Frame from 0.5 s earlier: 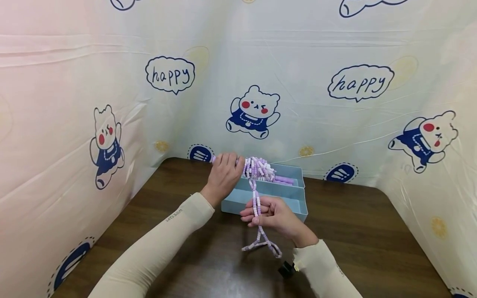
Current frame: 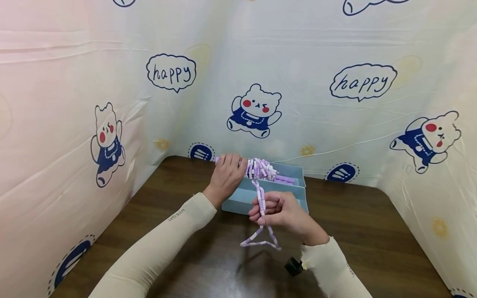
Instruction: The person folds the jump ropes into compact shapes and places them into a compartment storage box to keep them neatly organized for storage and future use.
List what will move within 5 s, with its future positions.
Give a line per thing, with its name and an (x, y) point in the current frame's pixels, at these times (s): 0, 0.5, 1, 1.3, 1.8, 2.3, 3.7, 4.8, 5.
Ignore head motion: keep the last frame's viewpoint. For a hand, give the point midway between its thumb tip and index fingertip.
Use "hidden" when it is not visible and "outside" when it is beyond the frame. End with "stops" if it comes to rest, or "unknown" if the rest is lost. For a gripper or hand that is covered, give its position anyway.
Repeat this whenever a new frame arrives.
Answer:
purple and white beaded jump rope: (256, 170) (256, 174) (257, 178) (259, 182) (262, 185) (264, 195) (265, 175) (258, 167) (257, 167)
left hand: (235, 164) (237, 168) (240, 173) (242, 177) (243, 182) (245, 188) (249, 171) (240, 164) (239, 163)
right hand: (249, 214) (256, 195) (258, 178) (260, 174) (263, 166) (265, 160) (258, 185) (245, 196) (244, 202)

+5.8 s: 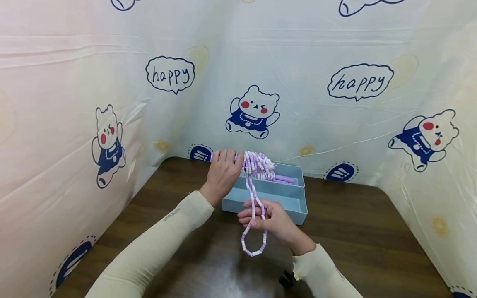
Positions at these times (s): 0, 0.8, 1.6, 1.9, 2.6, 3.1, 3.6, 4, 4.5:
purple and white beaded jump rope: (253, 164) (256, 173) (257, 181) (259, 184) (263, 199) (265, 205) (263, 205) (263, 207) (266, 214)
left hand: (232, 159) (235, 169) (239, 177) (240, 181) (246, 191) (249, 195) (246, 194) (247, 197) (251, 200)
right hand: (239, 215) (247, 207) (263, 183) (264, 170) (269, 153) (270, 159) (273, 165) (273, 162) (283, 168)

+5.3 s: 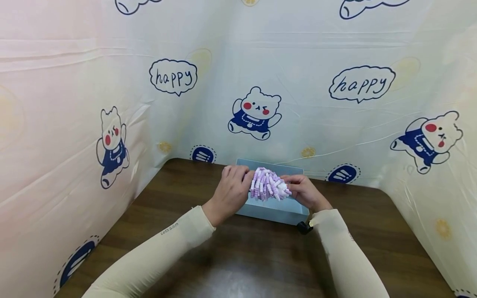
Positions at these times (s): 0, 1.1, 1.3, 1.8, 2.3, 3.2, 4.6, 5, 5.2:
purple and white beaded jump rope: (263, 184) (251, 160) (250, 159) (252, 162) (254, 163) (259, 164) (268, 168) (270, 172) (271, 176)
left hand: (248, 179) (232, 164) (232, 162) (234, 168) (236, 169) (244, 174) (221, 190) stops
right hand: (277, 183) (264, 180) (263, 176) (260, 172) (255, 168) (257, 164) (266, 164) (265, 165) (264, 169)

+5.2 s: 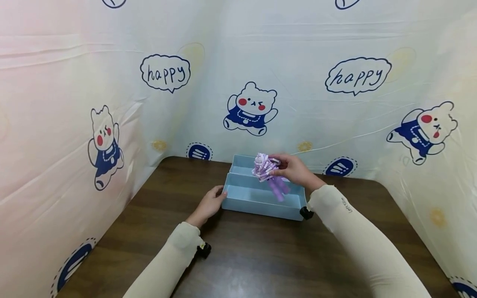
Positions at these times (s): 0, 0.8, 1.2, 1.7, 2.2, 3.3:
purple and white beaded jump rope: (268, 172) (266, 185) (264, 193) (263, 196) (261, 195) hidden
right hand: (262, 165) (255, 179) (253, 188) (252, 192) (250, 187) unknown

